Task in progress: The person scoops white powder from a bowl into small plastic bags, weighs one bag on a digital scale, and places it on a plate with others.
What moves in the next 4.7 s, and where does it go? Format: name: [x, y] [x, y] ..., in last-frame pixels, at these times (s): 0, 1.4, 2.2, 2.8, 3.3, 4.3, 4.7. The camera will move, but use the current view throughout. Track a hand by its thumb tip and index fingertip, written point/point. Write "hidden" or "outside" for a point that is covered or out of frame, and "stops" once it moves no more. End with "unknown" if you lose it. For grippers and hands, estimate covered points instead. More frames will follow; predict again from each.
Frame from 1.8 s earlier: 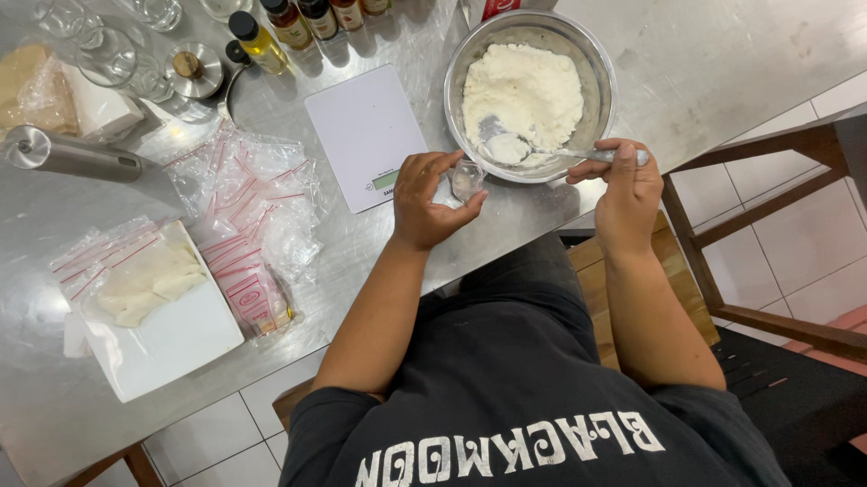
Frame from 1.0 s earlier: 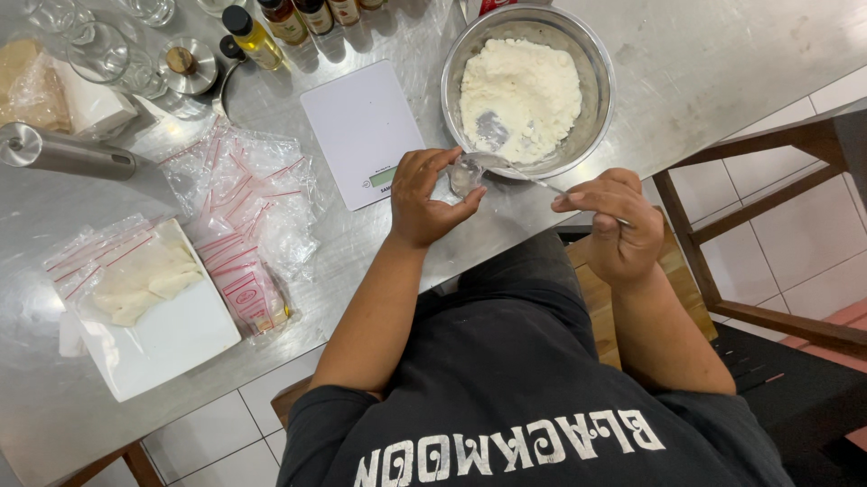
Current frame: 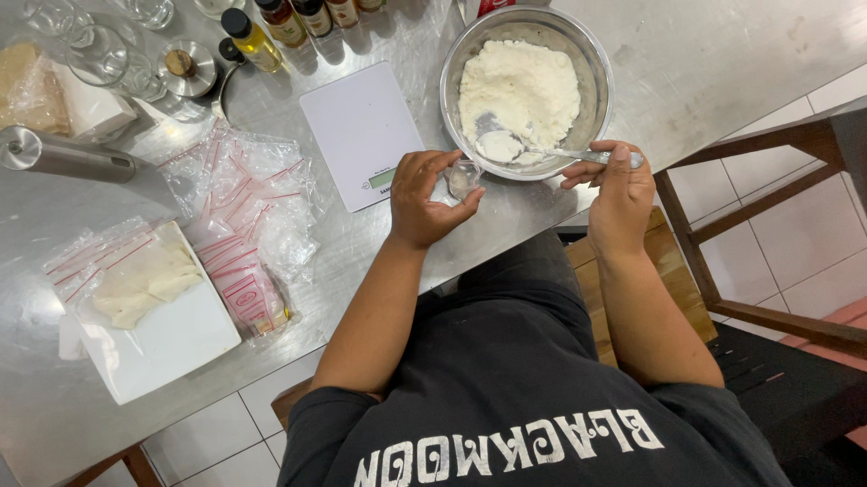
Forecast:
metal spoon: [558, 153] [549, 149] [565, 163] [553, 144] [550, 145] [540, 185] [545, 138]
right hand: [628, 146]/[593, 147] [595, 154]/[569, 150] [649, 162]/[611, 158] [611, 157]/[583, 149] [616, 149]/[582, 144] [606, 218]/[568, 200] [594, 153]/[569, 142]

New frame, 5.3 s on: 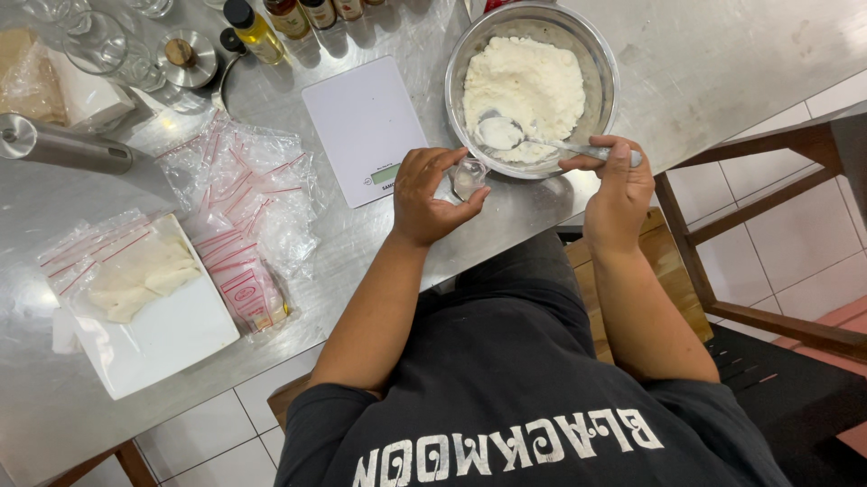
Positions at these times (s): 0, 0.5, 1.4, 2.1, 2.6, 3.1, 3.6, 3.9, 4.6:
metal spoon: [558, 145] [563, 170] [563, 145] [555, 151] [563, 169] [565, 181] [546, 142] [552, 153] [549, 182]
right hand: [629, 148]/[593, 143] [644, 183]/[603, 174] [617, 163]/[587, 152] [625, 153]/[588, 152] [644, 176]/[605, 174] [629, 214]/[590, 199] [593, 154]/[566, 147] [613, 152]/[579, 152] [613, 202]/[574, 197]

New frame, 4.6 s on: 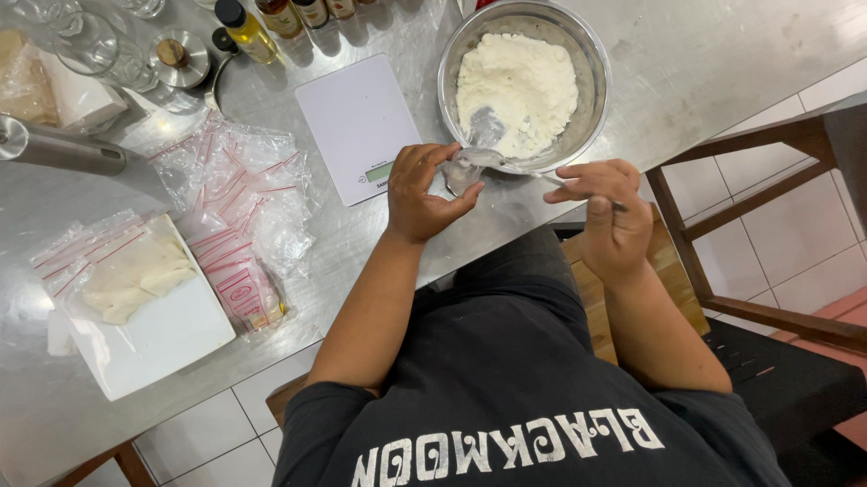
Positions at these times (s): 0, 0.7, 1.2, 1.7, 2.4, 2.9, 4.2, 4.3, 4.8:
metal spoon: [542, 177] [557, 140] [555, 144] [567, 150] [585, 165] [575, 149] [553, 170] [548, 169] [544, 141]
small clear zip bag of white powder: [461, 173] [461, 172] [464, 173] [463, 170] [431, 173] [415, 182] [381, 165] [368, 148] [351, 129]
left hand: [482, 181]/[458, 149] [480, 180]/[457, 148] [482, 184]/[463, 153] [481, 182]/[458, 148] [412, 168]/[415, 131] [384, 175]/[407, 139] [395, 157]/[378, 148] [372, 133]/[371, 125] [327, 143]/[332, 143]
right hand: [605, 195]/[567, 191] [604, 150]/[576, 147] [626, 142]/[591, 143] [650, 150]/[607, 150] [683, 201]/[636, 183] [634, 163]/[604, 152] [594, 181]/[614, 141] [582, 183]/[617, 141] [595, 204]/[585, 189]

